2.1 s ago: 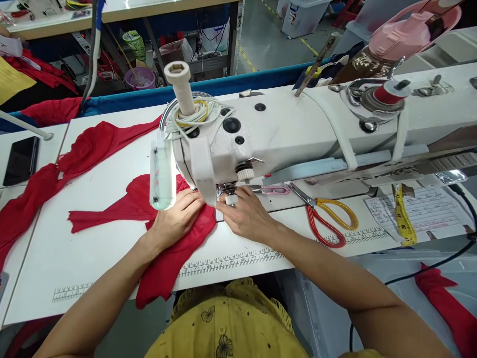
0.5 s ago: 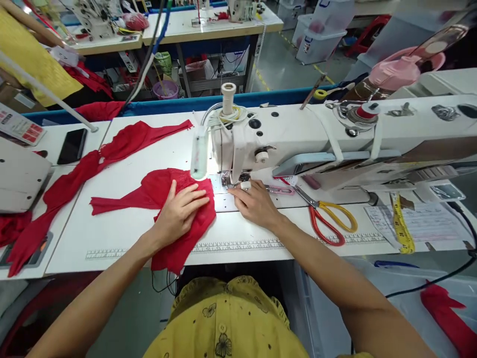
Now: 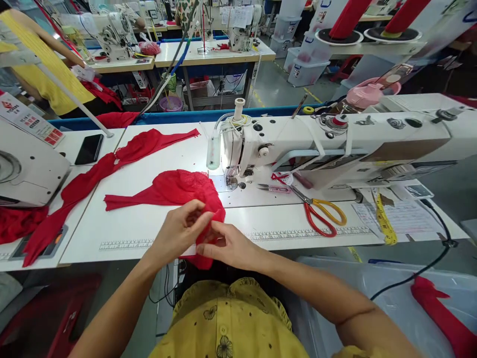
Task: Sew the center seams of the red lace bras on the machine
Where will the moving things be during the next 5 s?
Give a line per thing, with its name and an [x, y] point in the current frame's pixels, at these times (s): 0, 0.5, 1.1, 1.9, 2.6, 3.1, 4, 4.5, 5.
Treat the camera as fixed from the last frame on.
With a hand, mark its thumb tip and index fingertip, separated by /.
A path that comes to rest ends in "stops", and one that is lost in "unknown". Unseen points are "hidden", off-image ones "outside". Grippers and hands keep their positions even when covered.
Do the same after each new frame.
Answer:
red lace bra: [186, 199] [220, 213] [220, 213] [219, 210] [220, 209] [220, 207] [220, 207] [220, 210] [218, 215]
left hand: [206, 208]/[202, 212] [219, 226]/[217, 206] [229, 226]/[228, 208] [222, 213]/[227, 207] [215, 213]/[225, 206] [215, 211]/[225, 206] [215, 212]/[225, 206] [216, 196]/[220, 196] [223, 204]/[217, 202]
right hand: [198, 249]/[196, 240] [289, 204]/[286, 196] [234, 203]/[230, 205] [232, 200]/[230, 200] [229, 211]/[231, 197] [229, 209]/[231, 196] [229, 210]/[230, 196] [234, 205]/[227, 203] [241, 202]/[245, 203]

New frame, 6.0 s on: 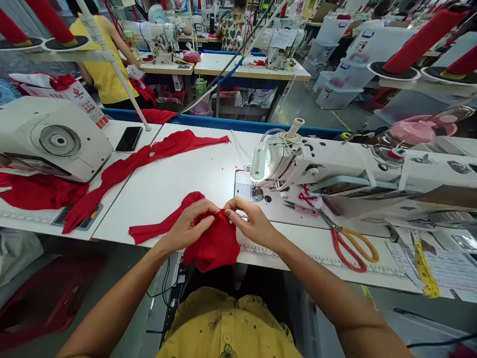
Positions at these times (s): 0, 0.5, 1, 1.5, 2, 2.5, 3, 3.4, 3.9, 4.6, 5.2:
red lace bra: [205, 231] [207, 231] [190, 158] [232, 169] [228, 169] [223, 170] [219, 172] [221, 180] stops
left hand: [214, 215]/[221, 217] [220, 213]/[220, 218] [218, 123]/[215, 120] [248, 201]/[254, 201] [240, 204]/[247, 208] [235, 201]/[249, 202] [239, 189]/[232, 198] [246, 198]/[236, 206] [246, 202]/[237, 209] stops
right hand: [226, 209]/[226, 216] [227, 217]/[228, 221] [242, 214]/[238, 213] [267, 209]/[259, 207] [257, 212]/[252, 208] [259, 208]/[254, 198] [260, 208]/[253, 204] [252, 206]/[247, 204] [247, 207]/[247, 212] [246, 203]/[244, 208] [247, 205]/[245, 206]

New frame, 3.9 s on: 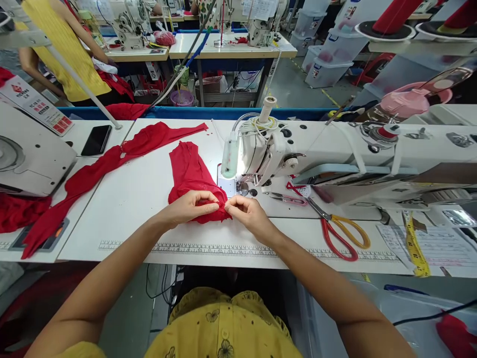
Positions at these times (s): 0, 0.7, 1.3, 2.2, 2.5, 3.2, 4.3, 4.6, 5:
red lace bra: [192, 182] [192, 178] [193, 179] [195, 178] [194, 172] [193, 177] [194, 177] [191, 179] [191, 180]
pink thread snips: [288, 199] [288, 199] [288, 199] [288, 199] [288, 199] [223, 210] [230, 204] [235, 210] [237, 207]
left hand: [222, 203]/[214, 210] [220, 200]/[215, 208] [222, 201]/[216, 210] [225, 201]/[221, 209] [214, 188]/[209, 193] [218, 194]/[215, 199] [221, 198]/[220, 201] [224, 204]/[221, 210] [224, 204]/[221, 211]
right hand: [224, 207]/[226, 212] [223, 202]/[223, 207] [226, 204]/[224, 205] [225, 203]/[227, 207] [265, 201]/[261, 201] [218, 212]/[224, 223] [231, 203]/[227, 218] [229, 211]/[226, 207] [226, 210]/[230, 214]

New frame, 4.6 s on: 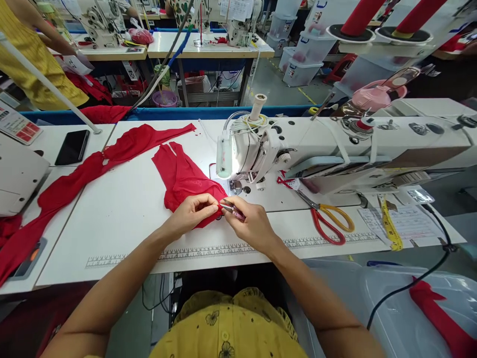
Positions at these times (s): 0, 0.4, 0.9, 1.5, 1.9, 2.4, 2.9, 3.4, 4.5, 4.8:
pink thread snips: [233, 210] [235, 207] [234, 201] [275, 198] [282, 199] stops
scissors with red and yellow handles: [323, 214] [323, 214] [323, 214] [323, 214] [323, 213] [337, 226] [250, 219] [250, 219] [335, 212] [335, 212]
left hand: [221, 205]/[218, 211] [221, 205]/[218, 212] [227, 210]/[221, 214] [225, 196]/[215, 203] [220, 199]/[214, 202] [220, 202]/[216, 206] [223, 208]/[222, 211] [224, 209]/[220, 212] [226, 202]/[226, 197] [220, 204]/[227, 198]
right hand: [226, 212]/[223, 208] [224, 210]/[228, 214] [222, 208]/[228, 210] [273, 200]/[276, 190] [336, 225]/[332, 220] [334, 226]/[340, 232] [239, 225]/[250, 215] [241, 222]/[257, 223] [261, 208]/[258, 208] [238, 202]/[229, 198]

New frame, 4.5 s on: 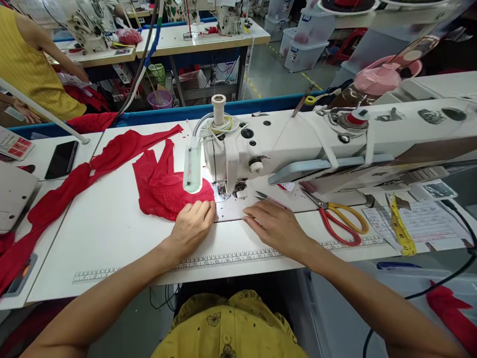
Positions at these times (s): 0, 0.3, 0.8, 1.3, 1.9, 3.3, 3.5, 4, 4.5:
red lace bra: [170, 191] [168, 191] [168, 184] [171, 179] [172, 178] [172, 180] [172, 179] [170, 177] [170, 175]
left hand: [211, 209]/[211, 204] [204, 212]/[212, 205] [203, 207]/[212, 208] [207, 204]/[213, 206] [212, 203]/[215, 201] [210, 201]/[219, 199] [206, 204]/[218, 202] [204, 202]/[217, 196] [208, 198]/[216, 193]
right hand: [247, 215]/[245, 214] [224, 208]/[214, 204] [226, 209]/[216, 200] [230, 209]/[219, 197] [229, 208]/[219, 201] [229, 203]/[222, 199] [231, 205]/[222, 200] [231, 201]/[231, 206] [234, 200]/[240, 208]

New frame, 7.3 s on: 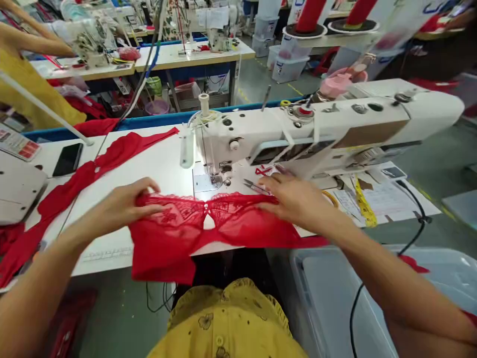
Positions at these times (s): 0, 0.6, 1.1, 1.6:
red lace bra: [209, 223] [209, 214] stops
left hand: [166, 206]/[157, 196] [214, 225]/[211, 205] [210, 223]/[210, 204] [209, 223]/[211, 205]
right hand: [259, 205]/[258, 193] [218, 213]/[213, 207] [217, 215]/[216, 206] [217, 214]/[212, 203]

